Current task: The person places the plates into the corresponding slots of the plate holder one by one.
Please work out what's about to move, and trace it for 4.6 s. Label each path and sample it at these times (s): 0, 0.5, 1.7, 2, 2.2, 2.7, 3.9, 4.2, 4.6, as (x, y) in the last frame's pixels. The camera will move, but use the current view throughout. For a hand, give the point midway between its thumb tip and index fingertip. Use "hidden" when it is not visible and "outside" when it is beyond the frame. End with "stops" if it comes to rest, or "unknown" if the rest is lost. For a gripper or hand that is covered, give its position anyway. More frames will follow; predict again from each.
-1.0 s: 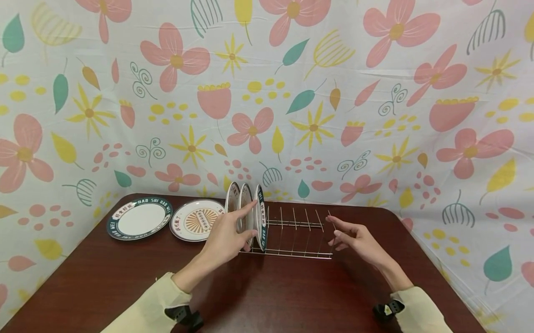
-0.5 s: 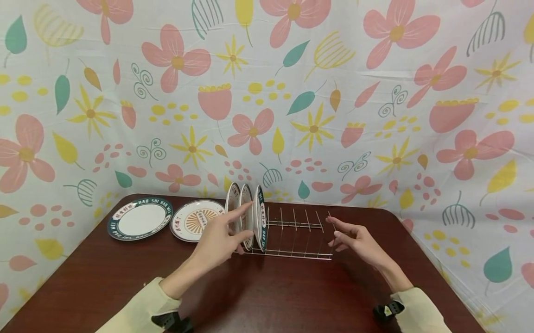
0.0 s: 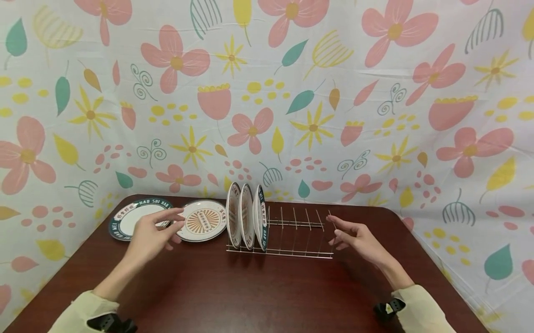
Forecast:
white plate with orange sunburst: (201, 221) (201, 221) (197, 230) (192, 240) (189, 247) (187, 256) (183, 258) stops
left hand: (193, 216) (187, 232) (181, 237) (172, 244) (168, 248) (168, 253) (162, 248) (163, 245) (166, 242)

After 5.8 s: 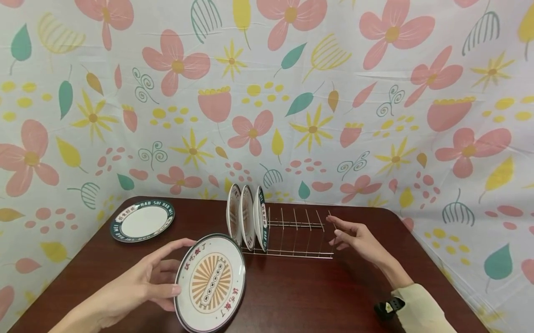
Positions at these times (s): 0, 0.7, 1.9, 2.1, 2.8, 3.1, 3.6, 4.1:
white plate with orange sunburst: (210, 282) (254, 270) (271, 232) (273, 232) (274, 229) (274, 226) (274, 223) (274, 221)
left hand: (196, 263) (245, 257) (276, 225) (278, 225) (281, 223) (281, 220) stops

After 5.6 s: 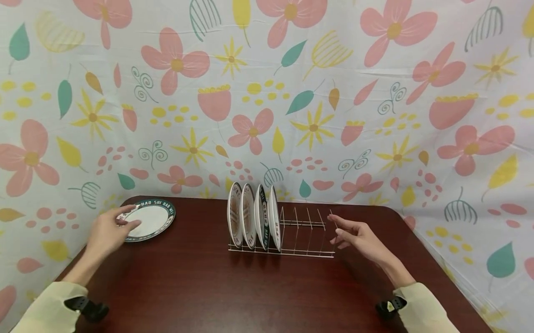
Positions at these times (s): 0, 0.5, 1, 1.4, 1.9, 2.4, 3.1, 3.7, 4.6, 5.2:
white plate with teal rim: (144, 220) (144, 220) (146, 222) (146, 222) (147, 222) (148, 220) (149, 221) (156, 218) (172, 244) (181, 263)
left hand: (148, 214) (127, 223) (128, 224) (128, 224) (124, 221) (126, 220) (135, 214) (137, 216) (150, 235) (161, 250)

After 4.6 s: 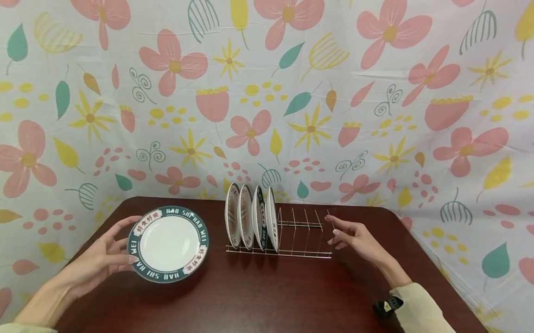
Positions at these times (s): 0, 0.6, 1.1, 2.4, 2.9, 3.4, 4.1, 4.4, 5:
white plate with teal rim: (169, 244) (180, 262) (201, 281) (269, 256) (280, 245) (278, 240) (284, 235) stops
left hand: (147, 236) (158, 251) (180, 268) (264, 250) (282, 239) (281, 235) (293, 230) (295, 231) (298, 224)

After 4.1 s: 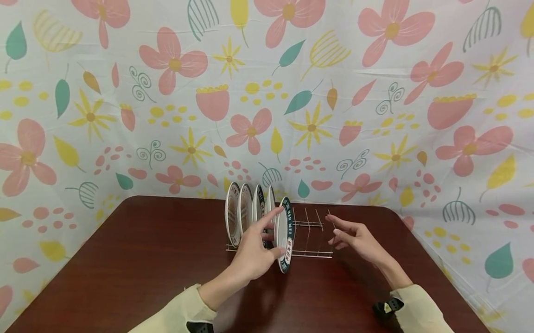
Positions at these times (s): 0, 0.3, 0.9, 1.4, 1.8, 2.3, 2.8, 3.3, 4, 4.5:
white plate with orange sunburst: (271, 205) (271, 205) (271, 205) (271, 205) (271, 205) (271, 205) (271, 205) (271, 205) (271, 205) (268, 218)
white plate with teal rim: (285, 235) (285, 235) (286, 232) (286, 226) (285, 223) stops
left hand: (294, 229) (295, 230) (298, 223) (297, 217) (299, 214) (300, 213) (298, 216) (241, 246) (234, 242) (235, 243)
right hand: (339, 223) (339, 223) (339, 223) (339, 224) (338, 223) (339, 223) (339, 223) (347, 214) (338, 207) (337, 209)

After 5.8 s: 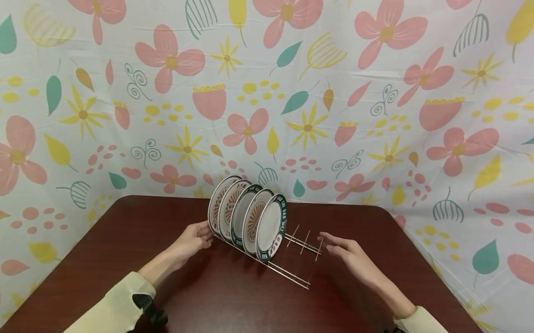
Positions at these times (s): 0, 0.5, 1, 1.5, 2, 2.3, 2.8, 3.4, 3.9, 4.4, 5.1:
white plate with orange sunburst: (255, 221) (249, 223) (248, 223) (248, 223) (247, 223) (247, 216) (247, 210) (248, 209) (250, 205) stops
white plate with teal rim: (271, 228) (268, 231) (268, 231) (268, 231) (267, 232) (263, 233) (260, 234) (260, 234) (257, 236) (254, 235) (251, 233)
wire plate rack: (279, 255) (275, 259) (275, 259) (277, 261) (276, 262) (270, 264) (266, 266) (267, 265) (261, 271) (256, 270) (251, 269)
left hand: (222, 231) (219, 228) (256, 263) (288, 263) (287, 264) (280, 267) (273, 267) (273, 267) (264, 267) (252, 263) (246, 258)
right hand: (331, 238) (328, 253) (320, 247) (315, 249) (314, 254) (310, 262) (302, 261) (304, 259) (296, 266) (284, 272) (277, 271)

